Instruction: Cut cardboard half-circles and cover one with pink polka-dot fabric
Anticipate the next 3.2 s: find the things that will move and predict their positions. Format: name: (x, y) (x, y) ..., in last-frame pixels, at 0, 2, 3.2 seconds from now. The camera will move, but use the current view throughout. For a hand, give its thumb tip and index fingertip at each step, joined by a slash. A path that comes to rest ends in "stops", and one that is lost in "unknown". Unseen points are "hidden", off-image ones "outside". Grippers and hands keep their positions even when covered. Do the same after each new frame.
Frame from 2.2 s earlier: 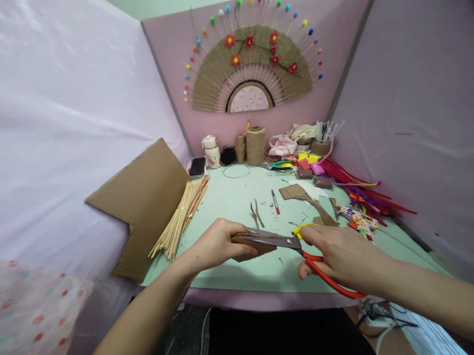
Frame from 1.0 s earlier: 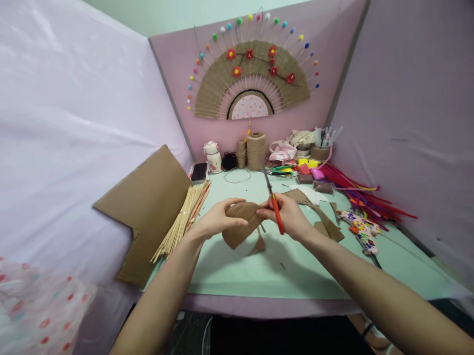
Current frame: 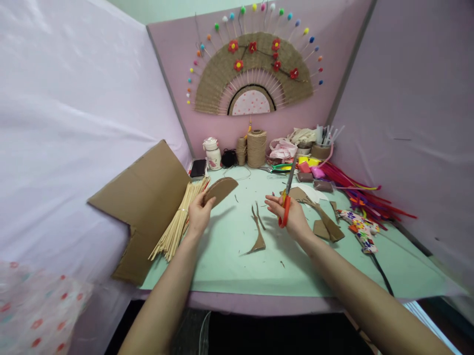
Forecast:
red and yellow scissors: (287, 197) (255, 177) (255, 177)
cardboard half-circle: (221, 192) (217, 201) (217, 201)
small pointed cardboard scrap: (258, 243) (258, 243) (281, 222)
thin cardboard trimmings: (258, 214) (255, 212) (300, 216)
left hand: (216, 198)/(215, 193) (265, 221)/(247, 195) (282, 235)/(265, 211)
right hand: (268, 201)/(280, 204) (276, 202)/(276, 194) (309, 196)/(314, 194)

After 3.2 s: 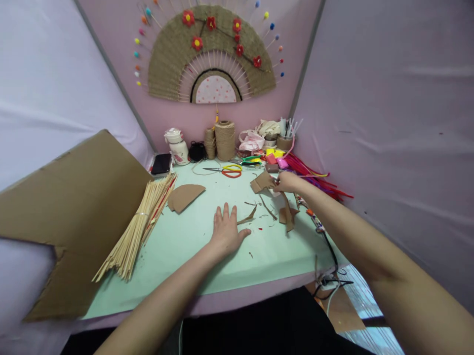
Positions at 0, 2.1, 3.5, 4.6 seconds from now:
cardboard half-circle: (186, 196) (190, 194) (220, 201) (229, 203)
cardboard half-circle: (184, 200) (190, 197) (221, 204) (229, 206)
long curved cardboard offcut: (276, 191) (268, 181) stops
left hand: (250, 228)/(234, 206) (187, 196)/(176, 190) (216, 209)/(214, 203) (223, 209)/(214, 192)
right hand: (274, 188)/(278, 185) (249, 183)/(251, 177) (229, 203)/(224, 196) (252, 188)/(250, 187)

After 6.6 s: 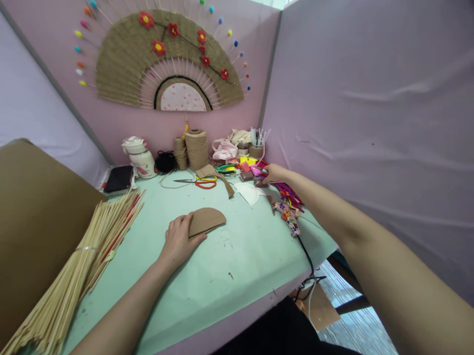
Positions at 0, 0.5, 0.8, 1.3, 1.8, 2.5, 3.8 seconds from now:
long curved cardboard offcut: (219, 177) (219, 177) (219, 177) (219, 177) (219, 177) (214, 177) (208, 153)
green-handled pliers: (226, 170) (226, 170) (226, 170) (226, 170) (226, 170) (217, 169) (219, 160)
right hand: (261, 179)/(262, 175) (260, 176)/(258, 170) (246, 182)/(240, 169) (260, 166)/(258, 165) (231, 175)/(232, 167) (214, 177)/(220, 175) (227, 161)/(229, 161)

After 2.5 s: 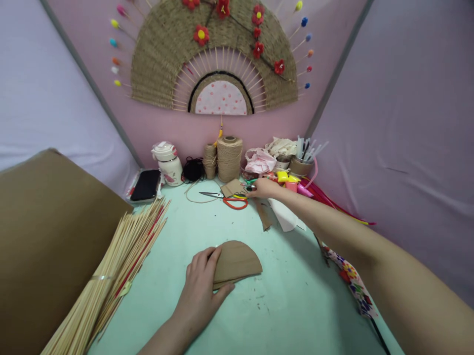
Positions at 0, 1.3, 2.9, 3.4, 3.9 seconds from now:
long curved cardboard offcut: (248, 195) (258, 182) stops
left hand: (224, 279)/(223, 248) (225, 277)/(223, 248) (294, 185)/(296, 182) (299, 207)/(302, 193) (279, 190)/(279, 189)
right hand: (246, 194)/(253, 191) (266, 177)/(268, 177) (302, 150)/(301, 146) (316, 201)/(312, 188) unknown

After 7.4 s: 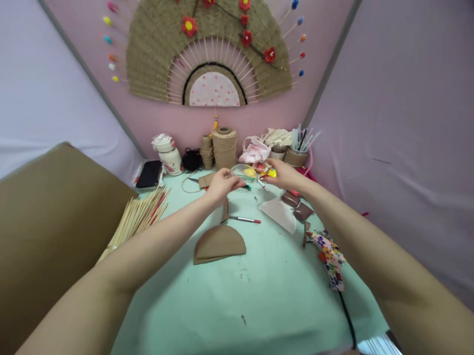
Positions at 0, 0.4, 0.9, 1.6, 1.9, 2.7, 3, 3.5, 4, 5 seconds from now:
cardboard half-circle: (220, 243) (220, 243) (219, 245) (220, 235) (194, 217) (187, 219) stops
cardboard half-circle: (220, 248) (220, 248) (220, 248) (220, 248) (220, 248) (220, 248) (227, 265) (230, 258) stops
clear plastic protractor: (248, 175) (222, 242) (218, 277) (248, 232) (273, 224) (250, 242) (221, 263) (220, 270) (220, 272) (230, 282)
left hand: (240, 178)/(236, 177) (216, 238)/(211, 235) (208, 250)/(207, 232) (216, 250)/(208, 226) (193, 231)/(181, 216) (226, 273)/(223, 238) (230, 290)/(226, 238) (210, 283)/(220, 245) (220, 283)/(226, 252) (223, 285)/(226, 249)
right hand: (263, 183)/(262, 167) (241, 238)/(236, 232) (234, 265)/(228, 242) (265, 228)/(272, 221) (285, 221)/(292, 217) (257, 231)/(253, 228) (226, 259)/(222, 261) (239, 268)/(226, 263) (238, 269)/(226, 263) (239, 276)/(232, 255)

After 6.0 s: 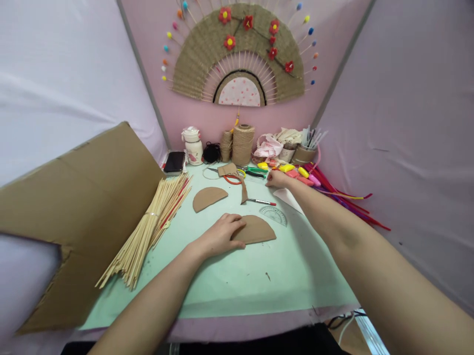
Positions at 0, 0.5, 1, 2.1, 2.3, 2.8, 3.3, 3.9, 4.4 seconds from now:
clear plastic ruler: (267, 182) (283, 205) (256, 223) (256, 229) (256, 228) (247, 235) (251, 233) (257, 232) (257, 235)
left hand: (245, 247)/(248, 225) (240, 220)/(236, 207) (245, 227)/(243, 221) (239, 221)/(235, 231) (237, 214)/(233, 224) (246, 216)/(242, 228) (243, 232)/(241, 231) (237, 237)/(237, 229) (287, 299)/(273, 247)
right hand: (264, 181)/(265, 178) (287, 196)/(288, 196) (272, 225)/(268, 216) (275, 231)/(271, 221) (273, 237)/(271, 227) (247, 231)/(252, 231) (261, 227)/(265, 226) (280, 228)/(281, 222) (272, 232)/(274, 229)

